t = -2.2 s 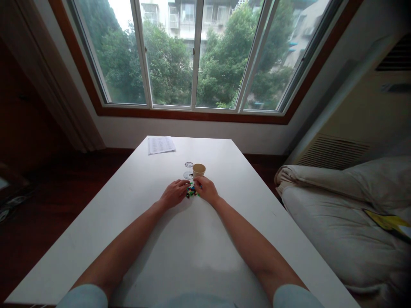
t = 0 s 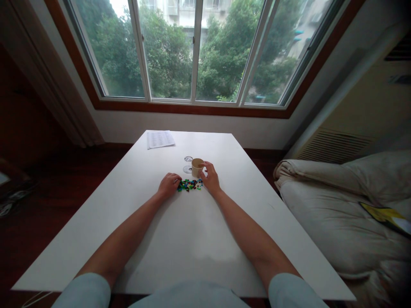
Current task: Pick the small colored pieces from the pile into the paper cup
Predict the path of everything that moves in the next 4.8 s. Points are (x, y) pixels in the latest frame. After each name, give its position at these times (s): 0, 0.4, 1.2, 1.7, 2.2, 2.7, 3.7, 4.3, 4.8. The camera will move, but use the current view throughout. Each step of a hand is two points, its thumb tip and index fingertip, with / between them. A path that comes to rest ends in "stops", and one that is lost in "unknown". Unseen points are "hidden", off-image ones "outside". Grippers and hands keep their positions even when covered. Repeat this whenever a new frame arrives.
brown paper cup: (197, 167) (193, 167) (189, 170) stops
left hand: (179, 180)/(182, 181) (180, 181)/(184, 181) (180, 181)/(183, 176) (182, 183)/(184, 169) (179, 181)/(182, 177) (178, 180)/(183, 177) (184, 187)/(185, 185) (184, 186)/(186, 185) (183, 183)/(186, 183)
right hand: (202, 172)/(201, 165) (199, 172)/(198, 169) (195, 174)/(194, 166) (199, 172)/(198, 163) (203, 181)/(202, 182) (202, 186)/(200, 185) (196, 169)/(196, 169) (203, 173)/(202, 173) (203, 189)/(199, 187)

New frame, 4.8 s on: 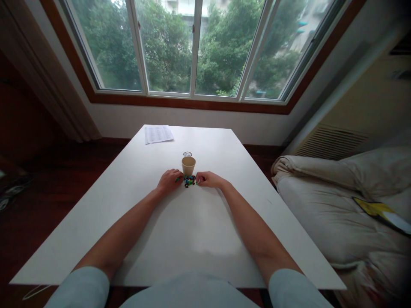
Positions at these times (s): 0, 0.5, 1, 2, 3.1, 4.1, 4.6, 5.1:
left hand: (182, 179)/(184, 179) (182, 174)/(184, 172) (181, 170)/(182, 170) (191, 168)/(188, 158) (175, 173)/(178, 173) (176, 175)/(177, 177) stops
right hand: (201, 185)/(198, 182) (201, 185)/(198, 184) (202, 183)/(199, 183) (200, 183)/(198, 183) (200, 176)/(198, 177) (199, 168)/(197, 167) (200, 169)/(196, 164) (191, 173)/(192, 160)

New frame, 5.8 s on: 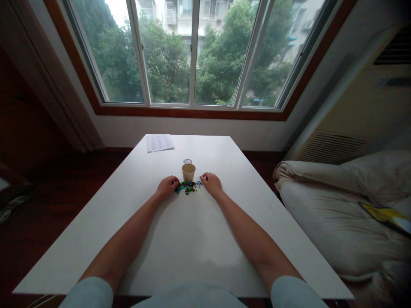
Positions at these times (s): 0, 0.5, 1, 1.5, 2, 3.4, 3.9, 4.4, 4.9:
right hand: (202, 177)/(203, 179) (197, 183)/(198, 182) (199, 185)/(198, 184) (199, 181)/(196, 182) (202, 175)/(198, 169) (202, 174)/(200, 170) (196, 182)/(197, 183) (196, 185)/(195, 185) (195, 188)/(194, 186)

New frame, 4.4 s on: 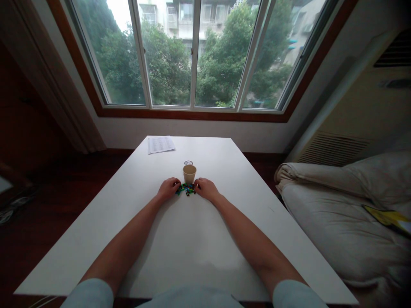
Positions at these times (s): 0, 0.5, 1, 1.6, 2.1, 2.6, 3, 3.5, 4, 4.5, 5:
right hand: (196, 187)/(196, 187) (196, 190)/(194, 187) (198, 188)/(196, 188) (198, 184)/(198, 183) (197, 186)/(197, 186) (198, 183)/(196, 184) (200, 178)/(198, 178) (201, 174)/(198, 173) (198, 175)/(193, 170) (202, 176)/(199, 177) (198, 185)/(198, 185)

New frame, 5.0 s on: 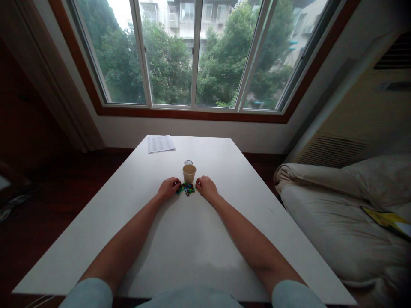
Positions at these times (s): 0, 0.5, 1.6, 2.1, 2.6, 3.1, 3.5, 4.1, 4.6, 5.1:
right hand: (198, 184)/(197, 185) (200, 185)/(198, 184) (198, 184)/(198, 185) (200, 177)/(197, 177) (193, 179)/(190, 177) (195, 177)/(191, 174) (195, 177)/(192, 171) (202, 184)/(200, 184) (201, 187)/(199, 186) (201, 186)/(197, 185)

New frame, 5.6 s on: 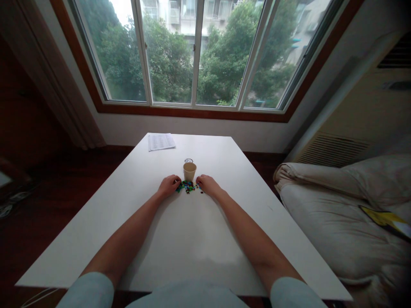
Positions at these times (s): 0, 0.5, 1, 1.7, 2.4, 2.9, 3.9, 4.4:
right hand: (201, 183)/(197, 184) (200, 180)/(197, 181) (201, 169)/(198, 169) (200, 165)/(198, 164) (207, 192)/(211, 193) (204, 179)/(204, 181) stops

